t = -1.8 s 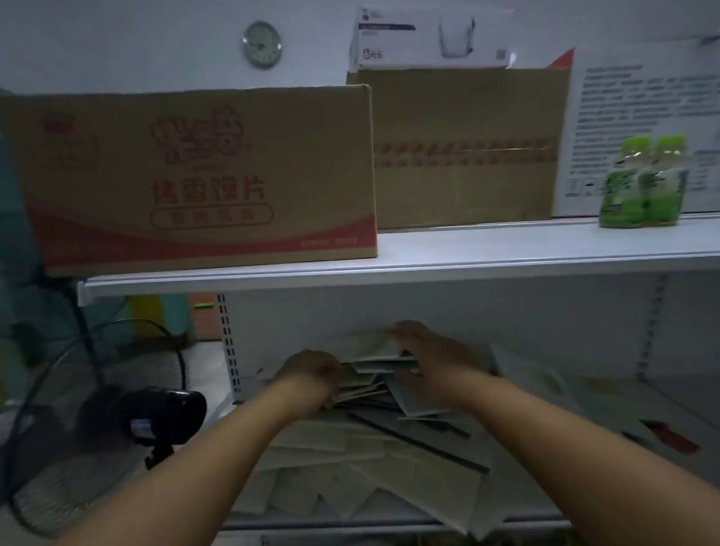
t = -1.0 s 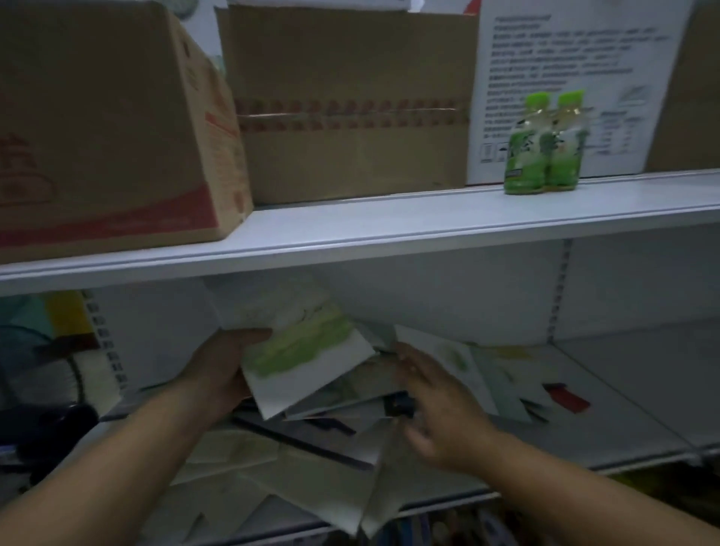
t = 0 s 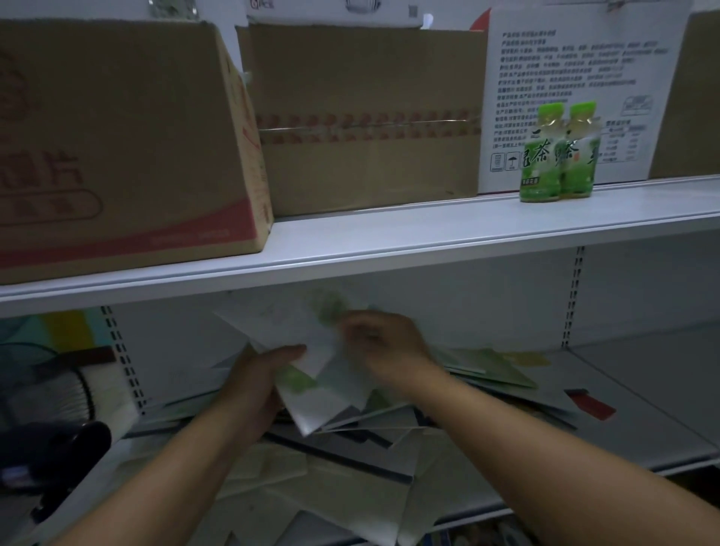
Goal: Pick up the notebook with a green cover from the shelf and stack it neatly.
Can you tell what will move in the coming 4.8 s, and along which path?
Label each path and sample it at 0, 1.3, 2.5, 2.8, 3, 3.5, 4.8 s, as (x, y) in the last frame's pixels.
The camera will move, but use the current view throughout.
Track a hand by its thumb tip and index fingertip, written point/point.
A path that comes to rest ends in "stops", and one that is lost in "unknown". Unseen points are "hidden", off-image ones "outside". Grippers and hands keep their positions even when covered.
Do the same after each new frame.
stack of notebooks, white and mint cover with green tree: (306, 355) (358, 362) outside outside outside outside outside
left hand: (310, 347)/(307, 321) (358, 359)/(360, 346) outside outside outside outside outside
right hand: (348, 331)/(333, 320) (343, 399)/(357, 398) outside outside outside outside outside

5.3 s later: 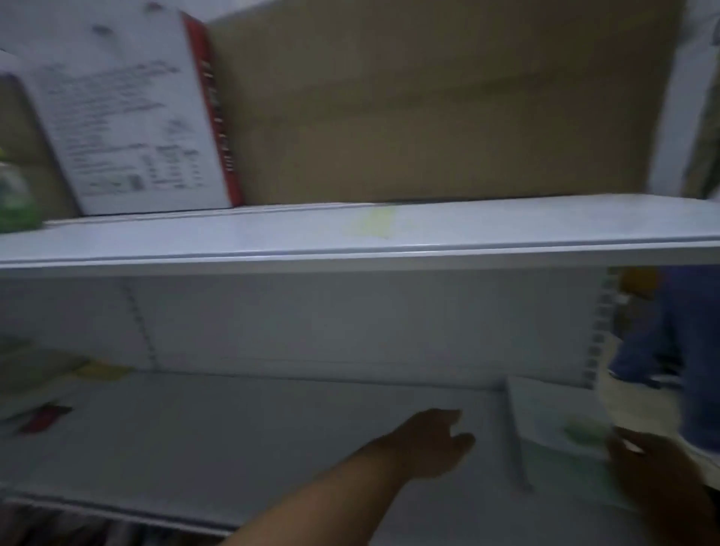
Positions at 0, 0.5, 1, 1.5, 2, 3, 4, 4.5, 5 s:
left hand: (472, 430)/(454, 401) outside outside outside outside outside outside outside outside

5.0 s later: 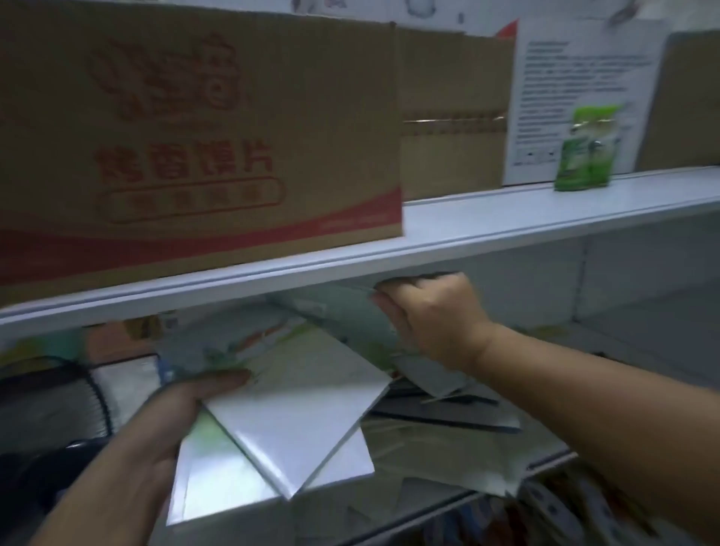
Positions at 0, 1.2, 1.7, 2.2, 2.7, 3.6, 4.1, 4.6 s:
stack of notebooks, white and mint cover with green tree: (281, 411) outside outside outside outside outside outside hidden
left hand: (252, 371)/(264, 374) outside outside outside outside outside outside outside
right hand: (371, 282)/(382, 298) outside outside outside outside outside outside outside

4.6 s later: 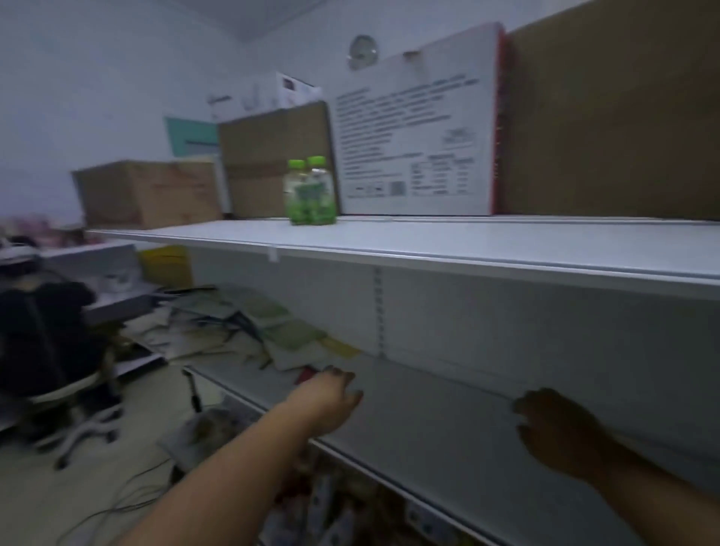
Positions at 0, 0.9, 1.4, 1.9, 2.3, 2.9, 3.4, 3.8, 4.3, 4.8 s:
stack of notebooks with green meadow cover: hidden hidden hidden (159, 282) (165, 270) (152, 272) (144, 274) (146, 270) (146, 270) (137, 290)
left hand: (360, 386)/(351, 366) (148, 323)/(145, 312) (135, 298)/(139, 288) (143, 291)/(152, 283) (143, 268)/(150, 275) (151, 265)/(149, 262) (144, 269)/(158, 268) (159, 271)/(162, 259) (145, 255)/(155, 255) (152, 268)/(165, 277)
right hand: (536, 412)/(540, 411) (196, 326)/(203, 310) (157, 312)/(160, 297) (166, 292)/(174, 277) (178, 265)/(183, 264) (179, 279)/(193, 273) (222, 282)/(234, 280) (144, 249)/(156, 253) (203, 296)/(217, 298) (143, 254)/(152, 271)

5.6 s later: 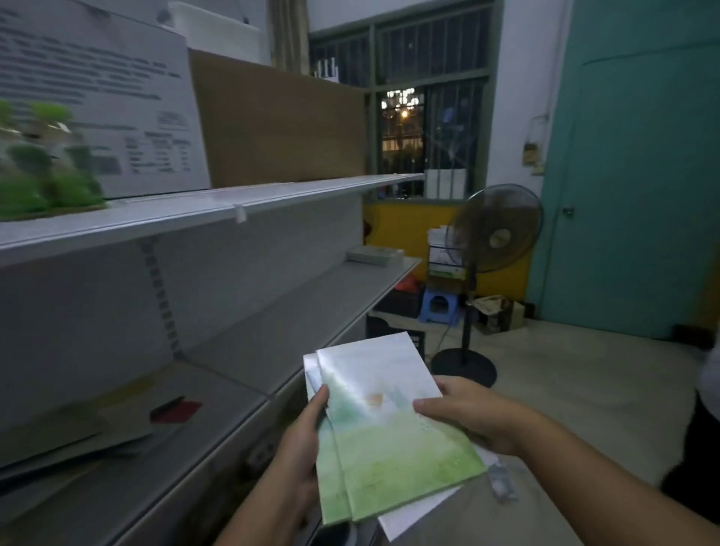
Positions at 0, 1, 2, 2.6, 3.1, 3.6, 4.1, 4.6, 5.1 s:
stack of notebooks with green meadow cover: (388, 428) (443, 258) (401, 230) (390, 235) (392, 237) hidden hidden hidden hidden
left hand: (331, 384)/(368, 403) (418, 267)/(423, 272) (384, 243)/(383, 245) (378, 249)/(371, 250) (377, 259)/(370, 262) (335, 258)/(313, 260) (291, 384)/(233, 407) (119, 469)/(27, 500) outside
right hand: (411, 401)/(402, 392) (450, 274)/(444, 268) (406, 241)/(400, 237) (392, 241)/(383, 240) (390, 243)/(384, 243) (359, 245)/(344, 243) (302, 358)/(264, 356) (115, 436)/(65, 438) outside

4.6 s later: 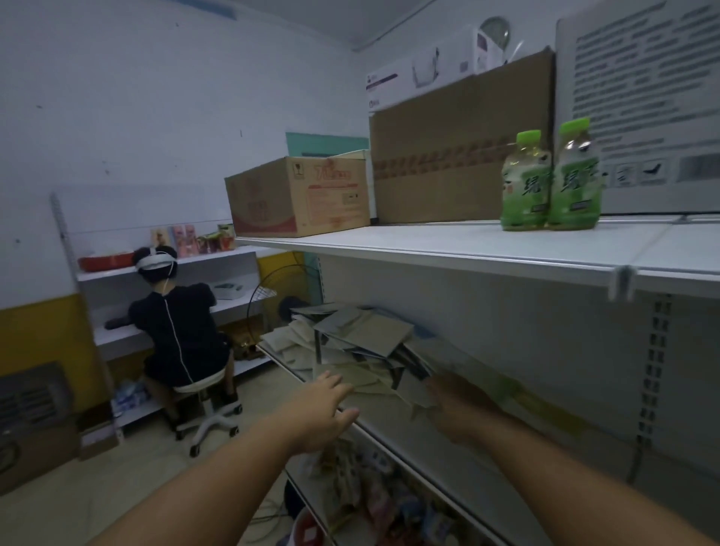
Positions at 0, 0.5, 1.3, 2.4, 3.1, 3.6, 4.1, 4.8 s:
stack of notebooks, white cover with red-roofed house: (371, 332) (371, 332) (393, 336) (412, 340) (438, 351) (490, 444) outside hidden
left hand: (361, 405)/(355, 377) (337, 335)/(341, 333) (353, 313)/(364, 313) (381, 310)/(392, 308) (390, 298)/(398, 301) (439, 390)/(460, 398) outside unknown
right hand: (423, 404)/(425, 380) (374, 358)/(377, 332) (391, 354)/(392, 341) (409, 342)/(409, 326) (525, 380)/(535, 371) (414, 432)/(422, 438) outside unknown

